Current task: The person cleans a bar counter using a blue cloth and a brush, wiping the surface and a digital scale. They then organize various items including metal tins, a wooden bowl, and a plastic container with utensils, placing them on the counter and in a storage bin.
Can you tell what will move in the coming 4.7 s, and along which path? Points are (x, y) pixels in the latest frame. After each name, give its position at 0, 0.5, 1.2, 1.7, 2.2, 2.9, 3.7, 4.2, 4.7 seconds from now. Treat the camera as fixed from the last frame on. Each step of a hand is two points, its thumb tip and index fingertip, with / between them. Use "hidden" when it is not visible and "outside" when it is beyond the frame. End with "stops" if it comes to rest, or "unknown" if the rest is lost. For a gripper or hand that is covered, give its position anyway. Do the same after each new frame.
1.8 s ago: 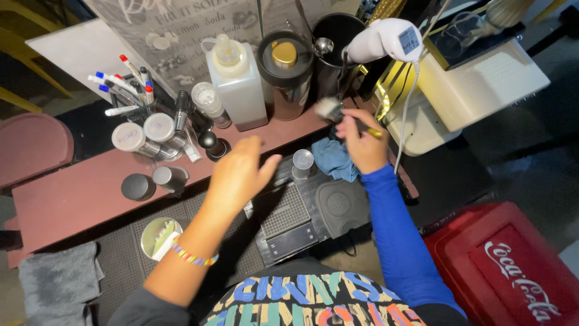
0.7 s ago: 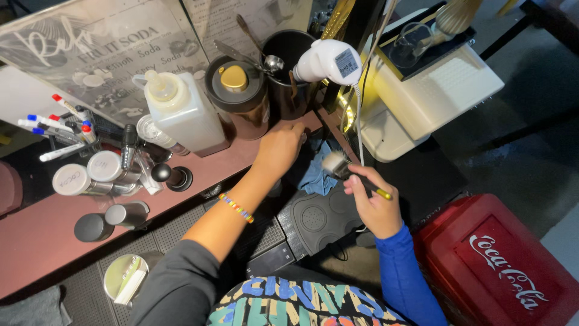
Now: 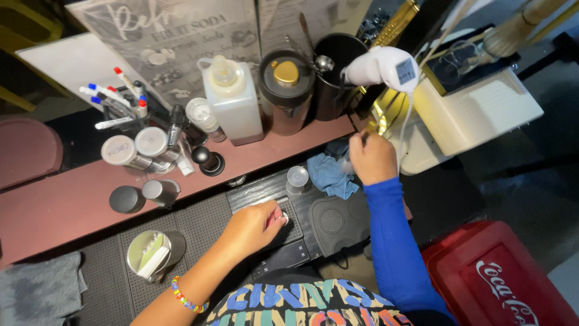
brush with white bristles and yellow-tipped handle: (355, 152) (270, 189) hidden hidden outside outside stops
small round metal piece: (283, 218) (238, 241) (164, 280) (141, 304) (141, 287) (99, 241) (108, 206) (143, 200) (143, 205)
left hand: (284, 219)/(274, 218) (233, 214)/(235, 219) (157, 276)/(162, 278) (137, 302)/(139, 305) (128, 287)/(130, 292) (100, 241)/(94, 246) (106, 205)/(100, 209) (145, 201)/(136, 205) (138, 202)/(127, 207)
right hand: (355, 129)/(356, 131) (310, 155)/(308, 160) (211, 299)/(202, 293) outside (213, 296)/(189, 283) (252, 310)/(246, 288) outside unknown

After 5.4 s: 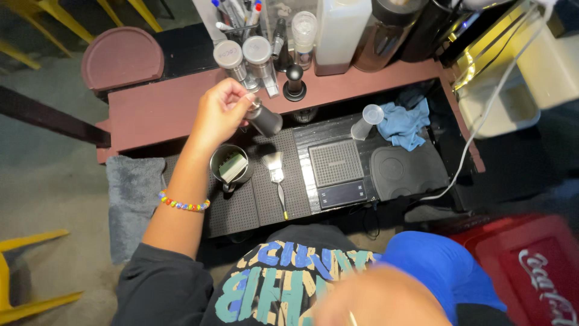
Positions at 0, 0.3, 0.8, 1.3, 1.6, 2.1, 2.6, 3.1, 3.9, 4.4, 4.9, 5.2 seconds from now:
small round metal piece: (254, 102) (282, 121) (257, 142) (291, 151) (296, 150) (247, 136) (274, 148) (296, 151) (290, 145) (286, 142) (246, 148) (236, 130)
small steel dosing cup: (263, 118) (282, 145) (297, 146) (318, 149) (322, 149) (326, 151) (320, 152) (318, 155) (310, 161) (300, 155) (258, 103) (256, 105)
left hand: (252, 96)/(248, 99) (276, 117)/(275, 120) (249, 135)/(250, 138) (288, 150)/(288, 146) (292, 150)/(290, 147) (237, 136)/(232, 135) (269, 146)/(262, 144) (293, 153)/(285, 148) (305, 163)/(299, 155) (282, 141)/(280, 138) (242, 147)/(242, 141) (235, 130)/(232, 128)
right hand: (313, 309)/(347, 230) (273, 162)/(283, 124) (290, 161)/(301, 131) (303, 166)/(324, 130) (305, 166)/(327, 131) (314, 163)/(336, 130) (314, 166)/(338, 126) (317, 172)/(326, 141) (304, 174)/(304, 145) (296, 168)/(296, 141) (257, 118)/(263, 91) (282, 130)/(294, 106)

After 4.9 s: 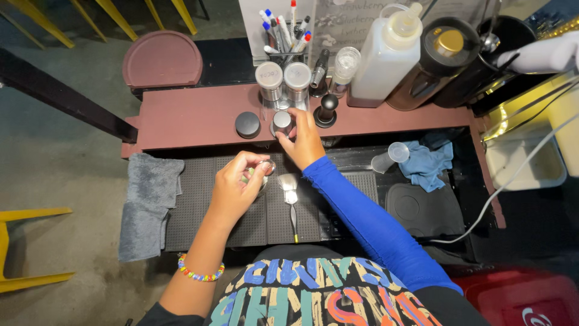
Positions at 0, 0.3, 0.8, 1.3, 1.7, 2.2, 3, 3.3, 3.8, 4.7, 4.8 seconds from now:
small round metal piece: (268, 167) (259, 146) (307, 136) (339, 145) (328, 152) (330, 164) (275, 140) (237, 105) (243, 107) stops
black-handled coffee tamper: (327, 110) (327, 110) (338, 126) (345, 148) (344, 154) (333, 163) (335, 112) (329, 111) stops
white packet with blue and green print: (253, 182) (253, 182) (253, 182) (253, 182) (253, 182) (253, 182) (253, 182) (253, 182) (253, 182) (231, 179) (245, 185)
left hand: (264, 165)/(265, 159) (258, 147)/(255, 145) (303, 133)/(301, 131) (339, 151)/(334, 146) (322, 154)/(314, 152) (324, 165)/(318, 163) (264, 137)/(270, 138) (234, 102)/(233, 103) (236, 105)/(232, 103) (221, 174)/(226, 171) (222, 174)/(232, 174)
right hand: (278, 136)/(289, 110) (302, 150)/(317, 129) (337, 123)/(336, 122) (357, 143)/(341, 138) (357, 149)/(344, 147) (346, 157)/(331, 152) (329, 115)/(338, 101) (336, 129)/(349, 110) (354, 194)/(355, 187) (289, 232)/(303, 209) (283, 236)/(302, 203)

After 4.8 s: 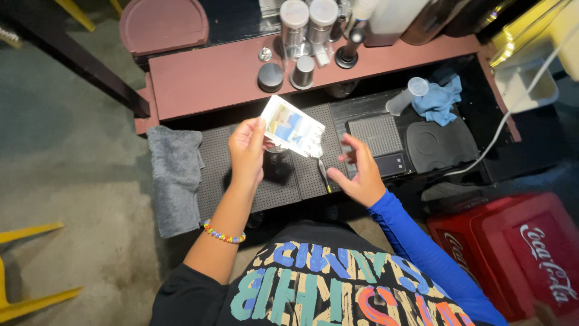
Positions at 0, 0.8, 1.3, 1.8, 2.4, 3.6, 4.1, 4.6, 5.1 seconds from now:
black-handled coffee tamper: (350, 50) (350, 50) (350, 50) (350, 50) (350, 50) (340, 40) (446, 37) (460, 36) (451, 34)
steel milk pitcher: (276, 149) (276, 149) (276, 149) (280, 137) (221, 116) (319, 80) (346, 70) (358, 54) (362, 46)
white packet with blue and green print: (291, 127) (328, 143) (274, 128) (275, 129) (208, 100) (318, 61) (351, 51) (366, 37) (372, 31)
left hand: (263, 122)/(271, 121) (309, 144)/(305, 133) (264, 135)/(253, 123) (281, 150)/(288, 160) (206, 128)/(212, 142) (309, 84)/(312, 99) (345, 69)/(350, 80) (365, 56)/(371, 67) (365, 69)/(355, 63)
right hand: (331, 173)/(346, 138) (336, 167)/(352, 133) (322, 181)/(335, 177) (325, 179)/(336, 177) (324, 179)/(335, 176) (343, 55)/(353, 34) (444, 39)/(456, 36) (463, 46)/(482, 36) (450, 67)/(452, 66)

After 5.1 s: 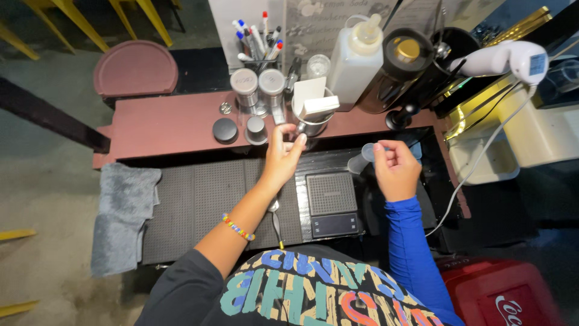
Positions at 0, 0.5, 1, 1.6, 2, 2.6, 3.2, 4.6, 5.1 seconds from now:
small steel dosing cup: (256, 129) (256, 129) (256, 129) (256, 129) (256, 129) (300, 171) (370, 117) stops
round black coffee distributor: (225, 130) (217, 127) (292, 175) (342, 120) (336, 120) (344, 123) stops
blue cloth: (414, 151) (414, 151) (414, 151) (414, 151) (414, 151) (414, 151) (414, 151) (427, 171) (312, 215)
left hand: (300, 139)/(293, 132) (223, 142)/(200, 115) (294, 192)/(281, 162) (273, 191)/(258, 175) (256, 166)/(238, 157) (306, 176)/(294, 154) (298, 214)/(291, 203) (297, 229)/(290, 222) (298, 204)/(293, 194)
right hand: (377, 147)/(381, 146) (327, 184)/(328, 181) (286, 197)/(297, 159) (329, 133)/(349, 112) (324, 135)/(348, 111) (297, 183)/(304, 156) (365, 130)/(390, 117) (391, 165)/(404, 156) (361, 170)/(385, 156)

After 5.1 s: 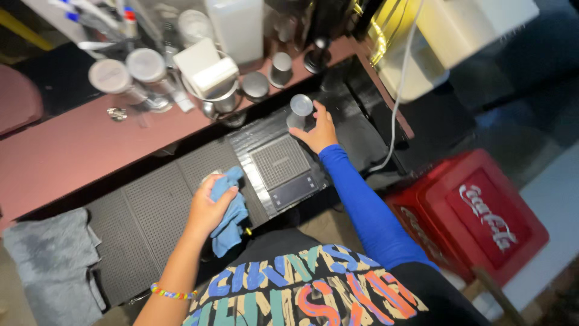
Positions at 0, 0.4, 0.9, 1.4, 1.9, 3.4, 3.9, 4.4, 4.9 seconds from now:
blue cloth: (228, 210) (155, 222) (148, 233) (120, 247) (209, 249) (370, 96) (369, 93) (352, 107) (352, 98)
clear plastic measuring cylinder: (299, 111) (243, 130) (168, 110) (159, 110) stops
left hand: (235, 190)/(228, 181) (201, 224)/(155, 195) (197, 238)/(160, 206) (140, 234)/(124, 216) (222, 234)/(223, 219) (238, 206)/(223, 203) (224, 196)/(205, 192) (223, 196)/(206, 193) (229, 198)/(209, 195)
right hand: (294, 129)/(315, 106) (236, 149)/(242, 129) (169, 153)/(178, 118) (228, 226)/(241, 209) (241, 239)/(233, 218) (344, 108)/(353, 91) (351, 98)/(358, 88) (321, 121)/(316, 108) (314, 102)/(318, 96)

